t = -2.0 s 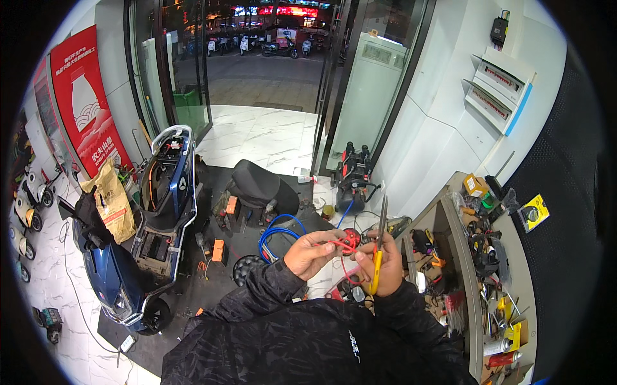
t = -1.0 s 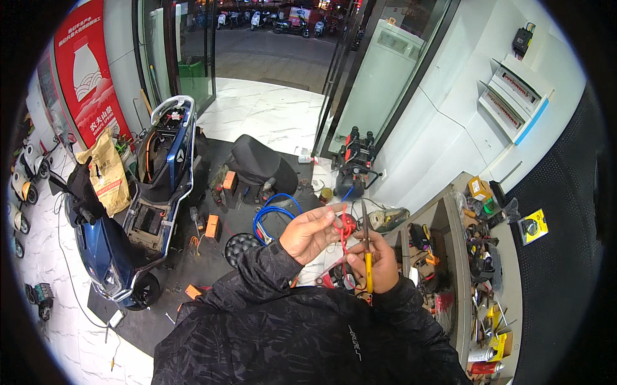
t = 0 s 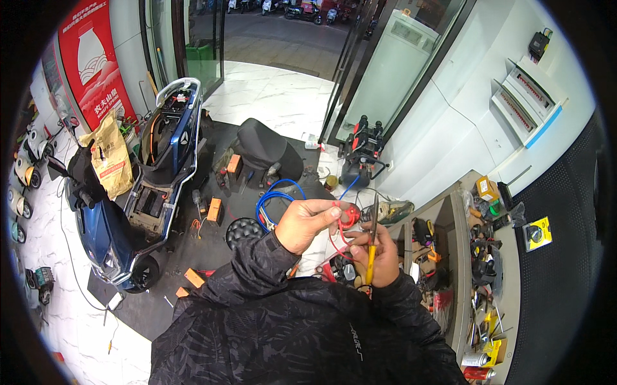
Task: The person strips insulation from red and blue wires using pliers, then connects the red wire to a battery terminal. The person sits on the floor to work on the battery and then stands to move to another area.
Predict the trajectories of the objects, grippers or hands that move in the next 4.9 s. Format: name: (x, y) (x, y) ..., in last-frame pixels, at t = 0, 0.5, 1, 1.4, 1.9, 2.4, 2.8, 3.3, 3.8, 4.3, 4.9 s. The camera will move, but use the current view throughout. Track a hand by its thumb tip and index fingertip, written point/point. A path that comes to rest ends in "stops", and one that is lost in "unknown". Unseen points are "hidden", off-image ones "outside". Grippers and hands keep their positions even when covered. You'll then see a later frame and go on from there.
yellow and orange handled scissors: (372, 242) (383, 244) (402, 206) (438, 215) (453, 219) (477, 232) (461, 241) (435, 240) (423, 258) (442, 261) (430, 238)
red wire: (343, 238) (349, 238) (368, 223) (409, 185) (428, 200) (452, 219) (436, 246) (427, 254) (407, 273) (398, 270) (406, 246)
left hand: (338, 211)/(347, 206) (340, 214)/(344, 214) (384, 187)/(383, 183) (391, 137)/(388, 138) (415, 163)/(412, 162) (433, 195)/(430, 194) (418, 254)/(413, 252) (428, 254)/(425, 256) (404, 277)/(404, 276) (386, 275)/(389, 269) (393, 249)/(395, 257)
right hand: (352, 251)/(361, 224) (363, 253)/(370, 230) (388, 211)/(388, 194) (424, 220)/(423, 208) (445, 224)/(441, 218) (468, 235)/(471, 227) (454, 245)/(455, 233) (430, 250)/(430, 237) (413, 270)/(413, 259) (439, 253)/(436, 251) (397, 257)/(416, 224)

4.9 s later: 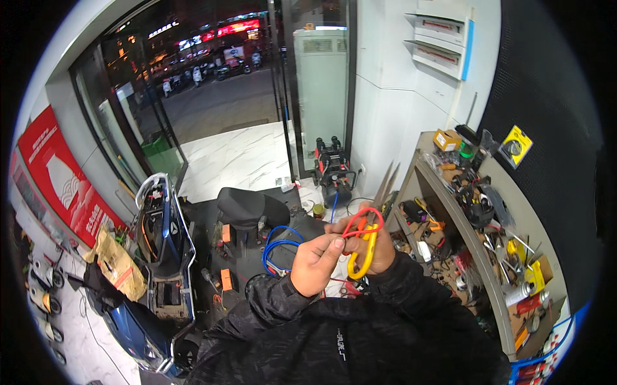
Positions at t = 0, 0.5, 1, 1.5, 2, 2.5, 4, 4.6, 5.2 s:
yellow and orange handled scissors: (373, 217) (390, 216) (416, 218) (419, 213) (404, 202) (401, 201) (385, 237) (358, 252) (364, 253)
red wire: (355, 233) (354, 241) (373, 247) (379, 246) (368, 237) (360, 230) (329, 219) (331, 241) (343, 245)
left hand: (342, 241)/(352, 247) (341, 254)/(343, 270) (361, 262)/(366, 266) (368, 263)/(373, 268) (350, 252)/(357, 264) (344, 240)/(353, 253) (320, 233)/(324, 231) (323, 254)/(327, 254) (333, 257)/(334, 258)
right hand: (348, 246)/(357, 211) (364, 236)/(382, 207) (387, 234)/(406, 215) (396, 223)/(411, 212) (383, 214)/(395, 202) (377, 207)/(393, 197) (387, 245)/(363, 237) (368, 248)/(336, 269) (371, 248)/(353, 268)

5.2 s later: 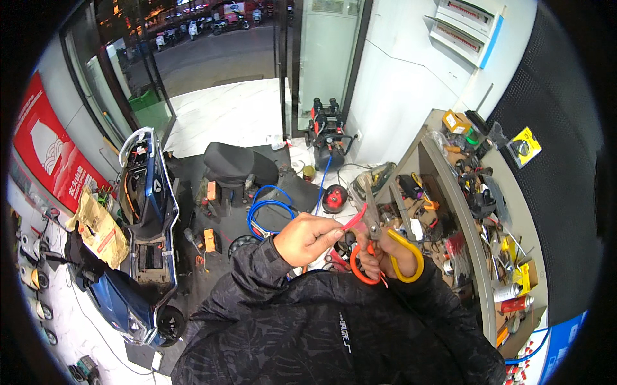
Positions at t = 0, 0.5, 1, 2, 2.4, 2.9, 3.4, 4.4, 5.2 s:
yellow and orange handled scissors: (377, 234) (424, 229) (470, 221) (504, 222) (496, 223) (481, 227) (473, 228) (436, 251) (432, 241)
red wire: (353, 221) (399, 216) (449, 212) (481, 210) (479, 212) (462, 213) (455, 217) (442, 209) (417, 245)
left hand: (341, 235)/(340, 235) (391, 219)/(386, 239) (445, 211)/(436, 228) (481, 212)/(471, 221) (481, 213)/(465, 221) (461, 211)/(452, 222) (454, 216)/(445, 227) (440, 210)/(440, 220) (412, 250)/(408, 256)
right hand: (387, 230)/(362, 249) (440, 228)/(406, 239) (481, 222)/(450, 235) (511, 223)/(492, 228) (498, 225)/(488, 235) (479, 237)/(473, 236) (471, 238)/(464, 237) (433, 254)/(432, 253) (425, 247)/(425, 236)

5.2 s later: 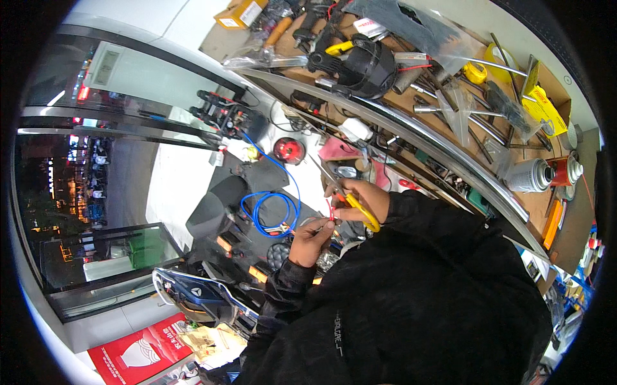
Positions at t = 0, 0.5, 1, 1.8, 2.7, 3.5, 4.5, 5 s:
yellow and orange handled scissors: (345, 193) (416, 178) (465, 194) (254, 302) (229, 329) (226, 343) (232, 344) (233, 337)
red wire: (331, 214) (299, 221) (298, 235) (237, 337) hidden (213, 345) stops
left hand: (332, 223)/(339, 225) (304, 226)/(312, 226) (299, 242)/(305, 237) (208, 313)/(218, 309) (212, 348)/(213, 341) (211, 349)/(214, 340) (216, 352)/(220, 347) (221, 354)/(220, 343)
right hand: (337, 217)/(329, 199) (402, 179)/(402, 178) (469, 185)/(465, 184) (254, 318)/(238, 286) (237, 334)/(216, 323) (235, 348)/(219, 340) (242, 351)/(224, 341) (242, 344)/(226, 334)

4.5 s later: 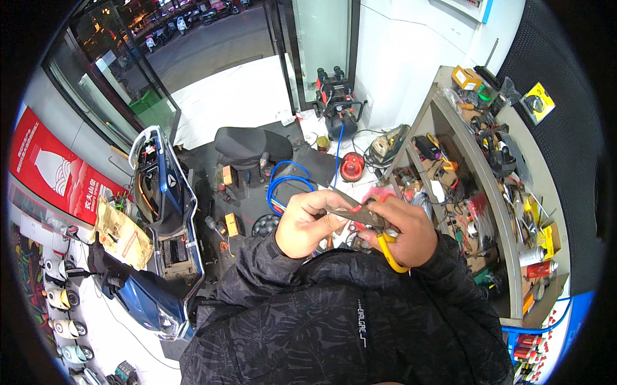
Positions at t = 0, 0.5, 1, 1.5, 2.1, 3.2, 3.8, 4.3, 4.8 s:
yellow and orange handled scissors: (372, 221) (375, 215) (380, 220) (389, 206) (384, 211) (386, 199) (422, 180) (422, 183) (418, 195)
red wire: (353, 210) (356, 207) (348, 215) (366, 230) (331, 228) (309, 206) (315, 178) (320, 199) (328, 213)
left hand: (344, 216)/(351, 214) (355, 220)/(356, 210) (357, 215)/(355, 212) (363, 220)/(363, 215) (289, 179)/(307, 177) (202, 170)/(220, 158) (231, 164)/(251, 156) (229, 184)/(236, 176) (232, 204)/(240, 206)
right hand: (364, 240)/(370, 210) (368, 232)/(375, 206) (368, 227)/(376, 204) (375, 219)/(377, 201) (372, 223)/(371, 216) (368, 214)/(369, 200) (401, 190)/(406, 176) (403, 190)/(407, 177) (398, 204)/(403, 190)

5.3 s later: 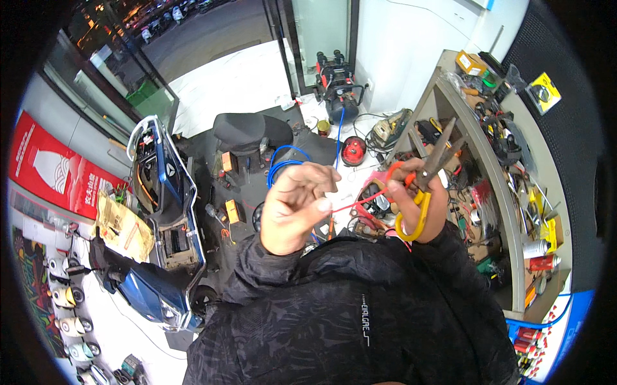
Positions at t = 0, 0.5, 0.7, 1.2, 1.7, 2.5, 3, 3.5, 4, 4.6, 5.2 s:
yellow and orange handled scissors: (422, 179) (425, 177) (430, 171) (460, 157) (480, 156) (502, 164) (499, 167) (492, 160) (490, 157) (486, 155) (483, 151)
red wire: (355, 203) (373, 208) (388, 215) (426, 177) (456, 170) (482, 168) (480, 163) (475, 161) (474, 161) (472, 148) (468, 148)
left hand: (332, 210)/(324, 181) (359, 195)/(348, 159) (369, 189)/(357, 151) (415, 166)/(403, 137) (448, 158)/(440, 133) (478, 156)/(471, 134) (474, 155)/(469, 135) (470, 146)/(464, 132) (469, 148)/(461, 137) (464, 150)/(458, 142) (462, 148)/(453, 133)
right hand: (393, 186)/(401, 168) (383, 185)/(396, 159) (391, 188)/(401, 157) (426, 168)/(440, 133) (455, 159)/(468, 133) (479, 162)/(497, 139) (482, 159)/(493, 140) (481, 153)/(484, 137) (481, 153)/(483, 135) (479, 152)/(482, 136) (475, 154)/(475, 137)

